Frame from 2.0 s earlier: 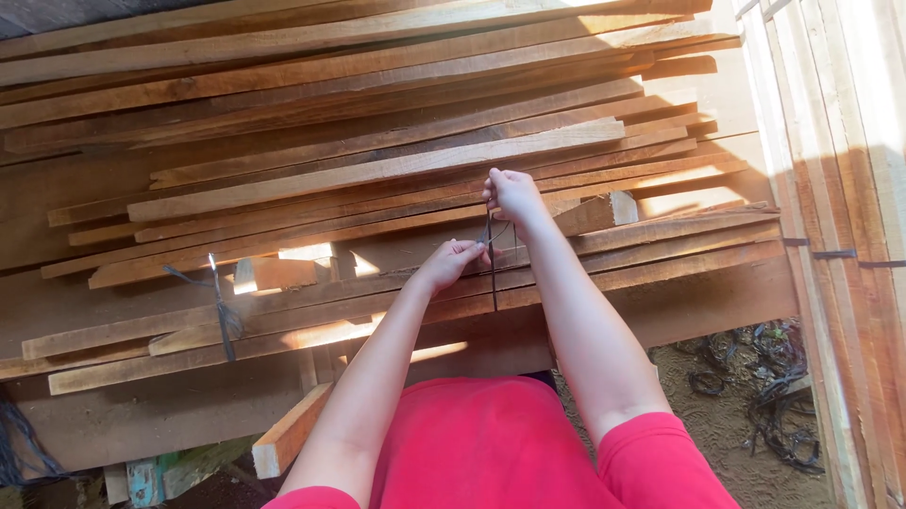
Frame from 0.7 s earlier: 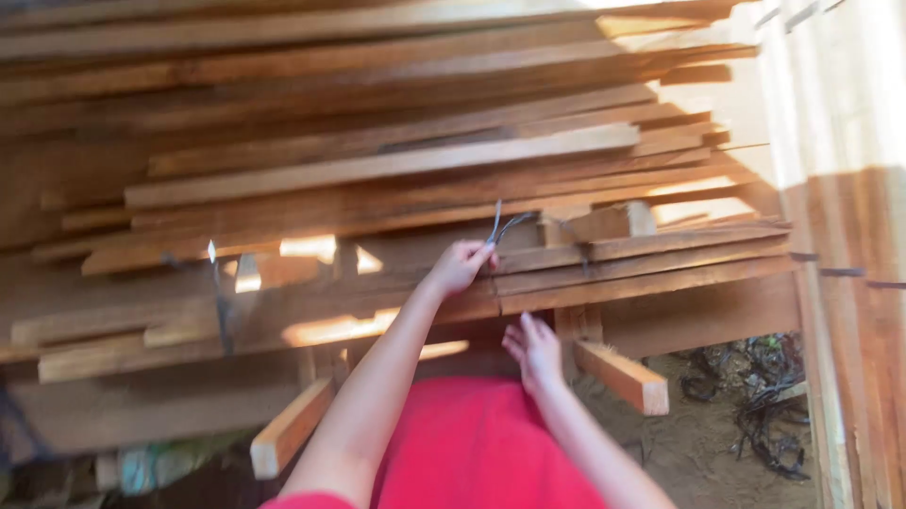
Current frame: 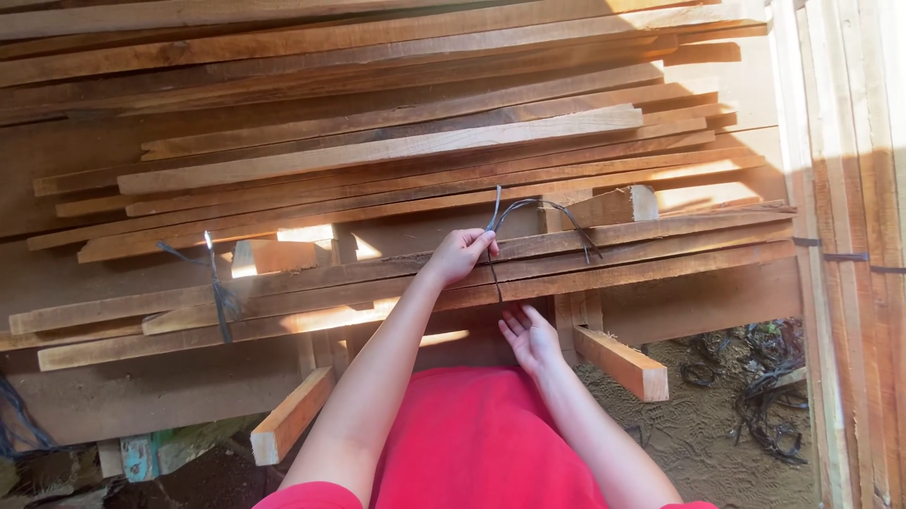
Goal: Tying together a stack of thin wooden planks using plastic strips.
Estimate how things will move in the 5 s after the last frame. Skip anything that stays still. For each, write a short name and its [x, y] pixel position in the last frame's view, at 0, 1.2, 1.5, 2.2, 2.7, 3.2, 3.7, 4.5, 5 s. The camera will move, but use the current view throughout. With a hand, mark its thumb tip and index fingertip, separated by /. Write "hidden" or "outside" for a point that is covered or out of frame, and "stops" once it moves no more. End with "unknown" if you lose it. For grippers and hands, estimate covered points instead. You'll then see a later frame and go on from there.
black plastic tying strip: [491, 246] [496, 236] [491, 241] [503, 244] [496, 238] [485, 243] [521, 254] [494, 241] [503, 245]
left hand: [490, 234]/[497, 255] [497, 234]/[500, 249] [489, 226]/[497, 244] [479, 218]/[487, 231] [495, 236]/[498, 254] [483, 225]/[489, 239] [472, 215]/[480, 213] [491, 231]/[496, 247] [484, 225]/[485, 229]
right hand: [524, 302]/[524, 302] [496, 186]/[497, 184] [495, 274]/[501, 259] [501, 236]/[496, 243] [506, 214]/[504, 209] [485, 265]/[487, 266] [524, 255]/[511, 257] [497, 258]/[496, 253] [501, 244]/[495, 242]

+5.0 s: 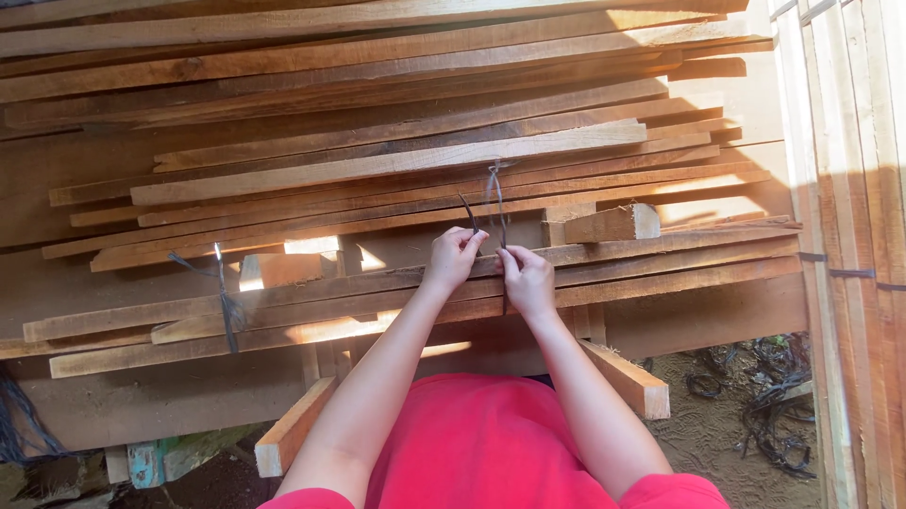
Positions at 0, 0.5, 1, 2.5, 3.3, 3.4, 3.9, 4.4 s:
black plastic tying strip: [503, 254] [487, 249] [481, 240] [482, 241] [478, 249] [480, 256] [483, 268] [485, 265]
left hand: [484, 235]/[485, 238] [490, 235]/[494, 241] [481, 228]/[486, 246] [483, 237]/[483, 240] [477, 229]/[480, 241] [474, 232]/[476, 243] [485, 255]/[485, 257] [484, 241]/[487, 251]
right hand: [501, 254]/[495, 252] [480, 248]/[480, 254] [484, 238]/[480, 255] [486, 249]/[487, 245] [485, 258]/[486, 273] [490, 286]/[490, 297] stops

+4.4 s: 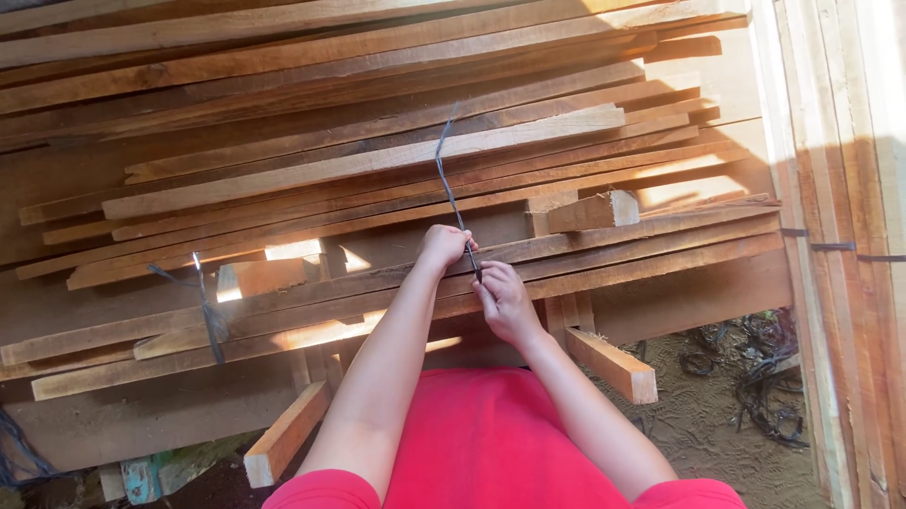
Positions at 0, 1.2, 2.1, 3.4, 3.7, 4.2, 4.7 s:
black plastic tying strip: [473, 259] [471, 260] [470, 248] [466, 232] [465, 230] [470, 240] [472, 247]
left hand: [472, 235]/[475, 244] [465, 237]/[468, 242] [472, 238]/[473, 237] [450, 196]/[454, 201] [443, 134]/[448, 146] [451, 249]/[456, 245] [467, 248]/[467, 243]
right hand: [475, 281]/[477, 295] [477, 278]/[477, 296] [468, 259]/[472, 249] [466, 238]/[470, 238] [468, 239]/[467, 236] [471, 236]/[468, 241] [472, 243]/[472, 242]

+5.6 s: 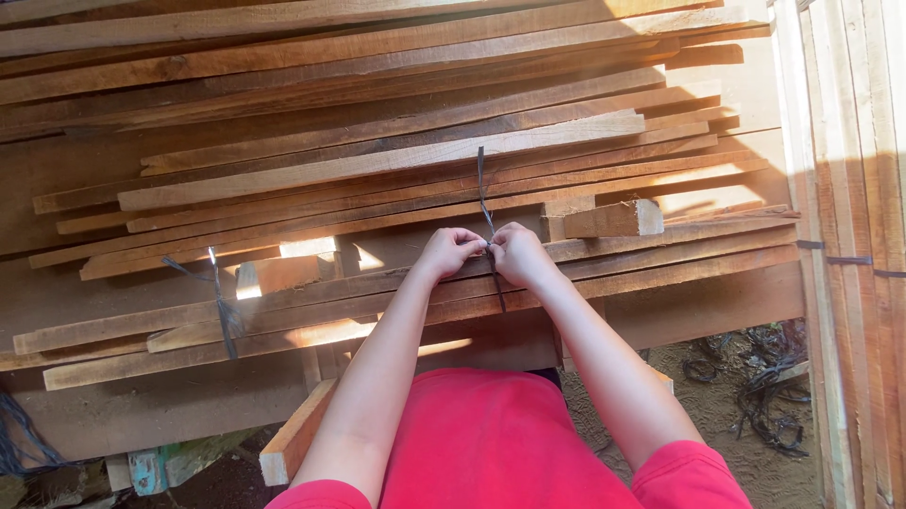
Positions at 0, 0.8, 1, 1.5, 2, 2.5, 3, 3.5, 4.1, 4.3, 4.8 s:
black plastic tying strip: [488, 247] [485, 249] [483, 253] [488, 253] [482, 240] [492, 270] [502, 327] [506, 332] [504, 332] [469, 334] [468, 340]
bundle of thin wooden planks: [420, 296] [420, 296] [420, 296] [420, 296] [425, 290] [424, 312] [425, 365] [432, 368] [419, 358] [408, 351] [398, 351]
left hand: [482, 248]/[483, 247] [479, 243]/[480, 244] [475, 238]/[471, 242] [474, 233]/[468, 237] [377, 251]/[369, 277] [378, 278]/[370, 283] [393, 363]/[373, 340] [394, 361]/[380, 343] [388, 343]/[396, 348] [375, 390]/[390, 418] [357, 334]/[368, 360]
right hand: [493, 249]/[495, 251] [495, 253]/[499, 253] [495, 271]/[500, 274] [502, 272]/[506, 276] [471, 238]/[490, 236] [464, 295]/[500, 274] [494, 373]/[506, 313] [496, 372]/[501, 317] [477, 374]/[491, 320] [429, 358]/[445, 320] [427, 366]/[434, 331]

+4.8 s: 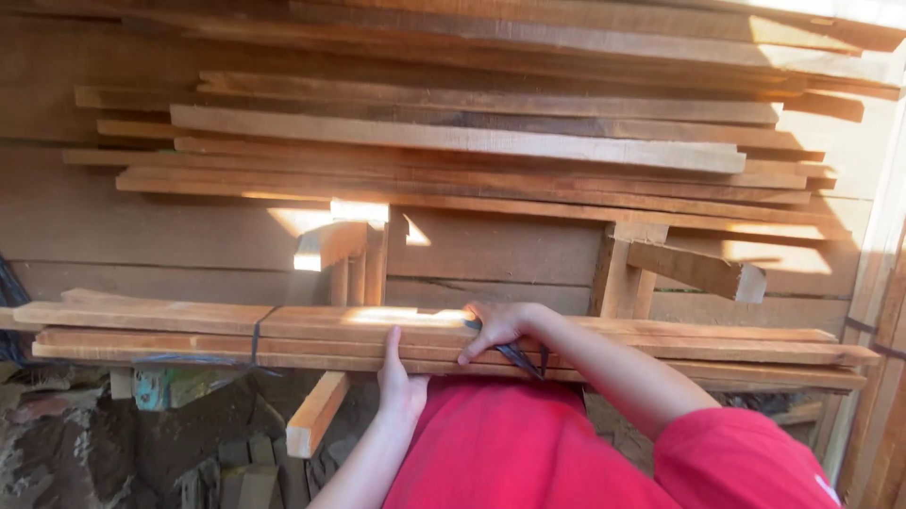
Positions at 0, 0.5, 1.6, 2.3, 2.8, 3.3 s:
black plastic tying strip: [507, 346] [491, 337] [545, 290] [534, 305] [531, 301] [558, 280]
bundle of thin wooden planks: [436, 344] [430, 343] [473, 303] [466, 302] stops
left hand: [399, 318]/[397, 340] [382, 341]/[403, 335] [392, 288]/[404, 287] [369, 294]/[379, 303] [366, 300]/[372, 295] [374, 308]/[382, 295]
right hand: [463, 367]/[469, 326] [468, 383]/[473, 307] [488, 301]/[517, 283] [540, 345]/[520, 270] [542, 338]/[526, 264] [545, 305]/[558, 290]

